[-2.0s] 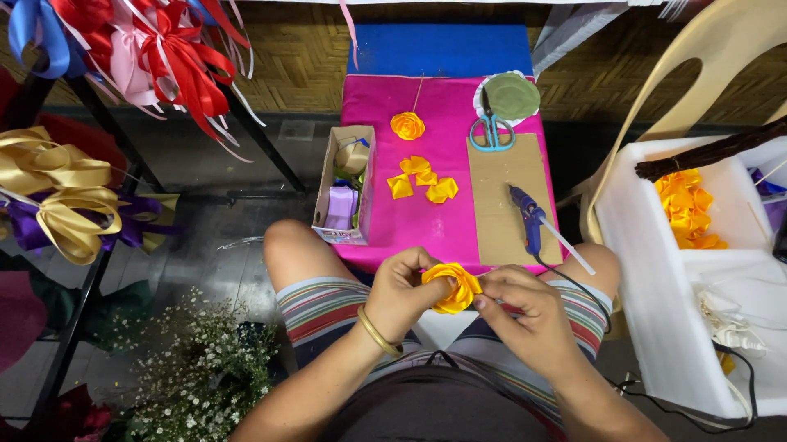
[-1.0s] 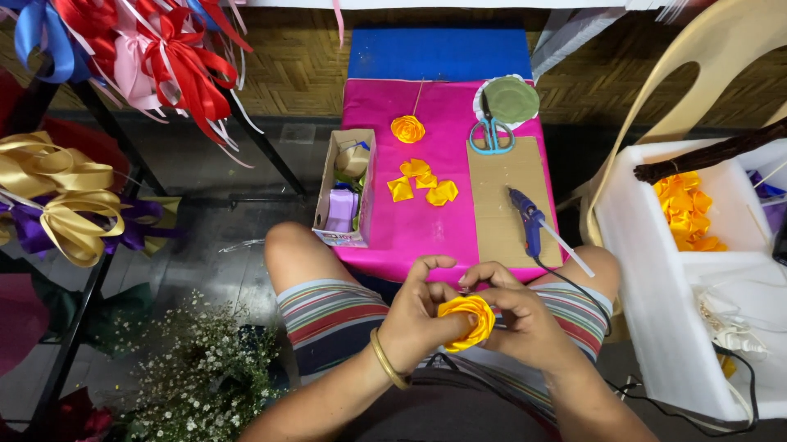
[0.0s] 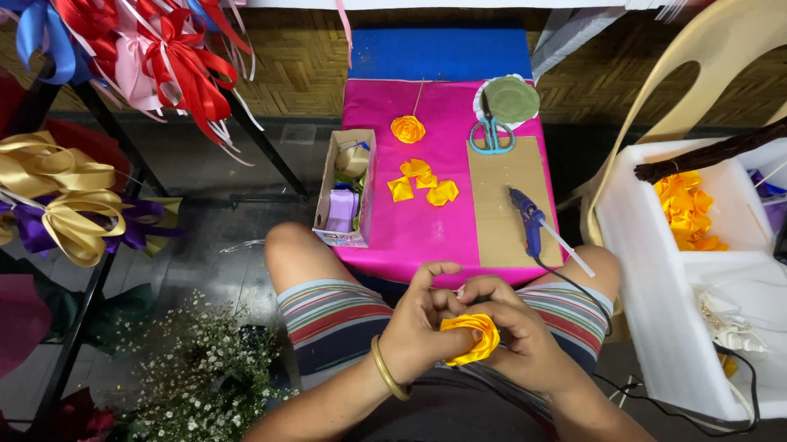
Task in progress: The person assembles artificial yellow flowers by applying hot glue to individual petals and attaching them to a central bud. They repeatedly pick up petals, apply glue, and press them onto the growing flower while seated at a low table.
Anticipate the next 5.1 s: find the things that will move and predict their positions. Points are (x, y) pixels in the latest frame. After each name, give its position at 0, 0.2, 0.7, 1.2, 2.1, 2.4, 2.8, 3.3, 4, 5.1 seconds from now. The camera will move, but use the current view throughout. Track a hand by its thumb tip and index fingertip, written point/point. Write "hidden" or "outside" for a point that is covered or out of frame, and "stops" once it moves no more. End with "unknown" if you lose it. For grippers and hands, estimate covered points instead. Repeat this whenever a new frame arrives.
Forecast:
yellow ribbon rose on a stick: (471, 339) (471, 339) (459, 317) (487, 301) (466, 328) (459, 319) (459, 321) (437, 308) (397, 280) (409, 278)
yellow folded ribbon petal: (448, 190) (448, 190) (448, 190) (448, 190) (448, 190) (448, 190) (448, 190) (448, 190) (431, 194) (423, 250)
left hand: (475, 338)/(461, 274) (476, 337)/(461, 274) (467, 313)/(445, 260) (412, 270)/(416, 261) (480, 373)/(492, 301) (481, 349)/(484, 320) (442, 280)/(486, 297) (439, 292)/(454, 292) (377, 250)/(412, 270) (401, 243)/(423, 253)
right hand: (465, 348)/(455, 320) (466, 348)/(456, 320) (477, 332)/(499, 253) (468, 304)/(468, 281) (454, 321)/(451, 299) (458, 321)/(456, 310) (451, 318)/(446, 293) (442, 307)/(432, 287) (436, 195)/(434, 187) (432, 249)/(432, 237)

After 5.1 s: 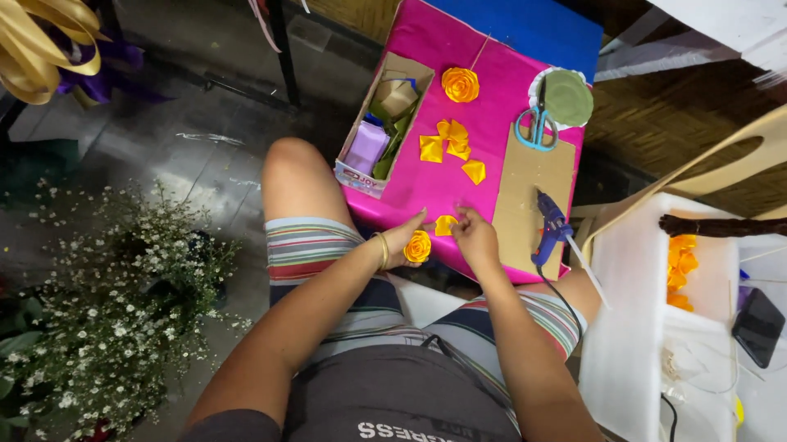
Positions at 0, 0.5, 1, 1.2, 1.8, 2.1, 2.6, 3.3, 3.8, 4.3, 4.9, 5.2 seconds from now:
blue hot glue gun: (552, 222) (552, 222) (554, 222) (538, 231) (481, 246) (480, 247) (484, 247) (497, 247) (504, 248) (556, 221) (562, 223) (562, 223)
right hand: (452, 226)/(456, 213) (524, 257)/(525, 264) (541, 227)/(553, 236) (528, 236)/(530, 244) (476, 257)/(491, 276) (475, 258)/(489, 275) (477, 256)/(490, 273) (490, 257)/(504, 277) (497, 256)/(508, 273) (548, 220)/(553, 229) (463, 222)/(467, 209) (460, 226)/(462, 222)

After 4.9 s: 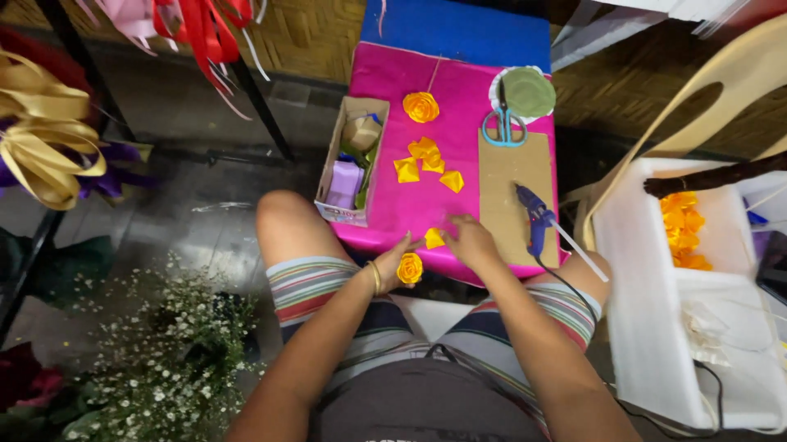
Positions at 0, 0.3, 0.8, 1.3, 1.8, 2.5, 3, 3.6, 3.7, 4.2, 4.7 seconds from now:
yellow ribbon rose on a stick: (409, 269) (413, 263) (462, 295) (515, 335) (524, 337) (490, 301) (492, 288) (492, 282) (494, 281) (493, 277) (499, 296)
yellow folded ribbon petal: (434, 238) (437, 238) (553, 260) (565, 328) (560, 333) (528, 285) (529, 278) (525, 275) (526, 275) (519, 271) (523, 288)
left hand: (408, 230)/(425, 237) (413, 237)/(428, 241) (471, 306)/(475, 265) (509, 338)/(521, 297) (523, 344)/(537, 303) (502, 304)/(509, 277) (500, 287)/(498, 274) (495, 279)/(486, 263) (495, 276)/(487, 265) (499, 271)/(485, 270) (509, 292)/(492, 276)
right hand: (446, 232)/(448, 219) (445, 237)/(447, 232) (561, 271)/(565, 268) (563, 339)/(590, 351) (562, 348)/(587, 356) (574, 306)/(566, 267) (549, 291)/(536, 271) (540, 290)/(535, 289) (540, 290)/(538, 292) (523, 299)/(520, 288) (509, 306)/(516, 289)

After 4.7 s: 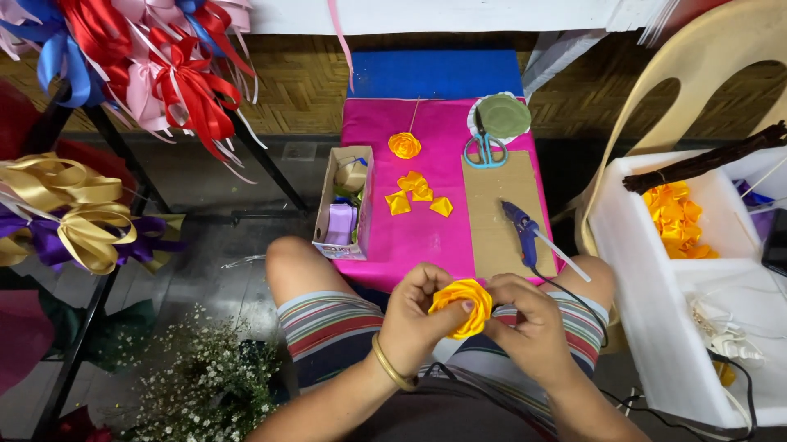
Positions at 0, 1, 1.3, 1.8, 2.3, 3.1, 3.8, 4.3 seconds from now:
yellow ribbon rose on a stick: (461, 308) (477, 344) (477, 346) (475, 336) (461, 302) (449, 317) (364, 304) (399, 287)
yellow folded ribbon petal: (480, 298) (496, 335) (497, 336) (495, 327) hidden hidden hidden hidden
yellow folded ribbon petal: (441, 206) (441, 206) (441, 206) (441, 206) (441, 206) (441, 206) (441, 206) (431, 232)
left hand: (469, 304)/(453, 291) (485, 341)/(467, 289) (487, 343)/(469, 289) (482, 334)/(464, 283) (458, 307)/(459, 273) (436, 276)/(473, 296) (358, 279)/(381, 284) (389, 258)/(413, 273)
right hand: (472, 317)/(476, 300) (474, 359)/(467, 331) (476, 360)/(469, 330) (479, 360)/(473, 309) (478, 304)/(464, 289) (449, 315)/(440, 293) (447, 225)/(456, 223) (440, 231)/(437, 229)

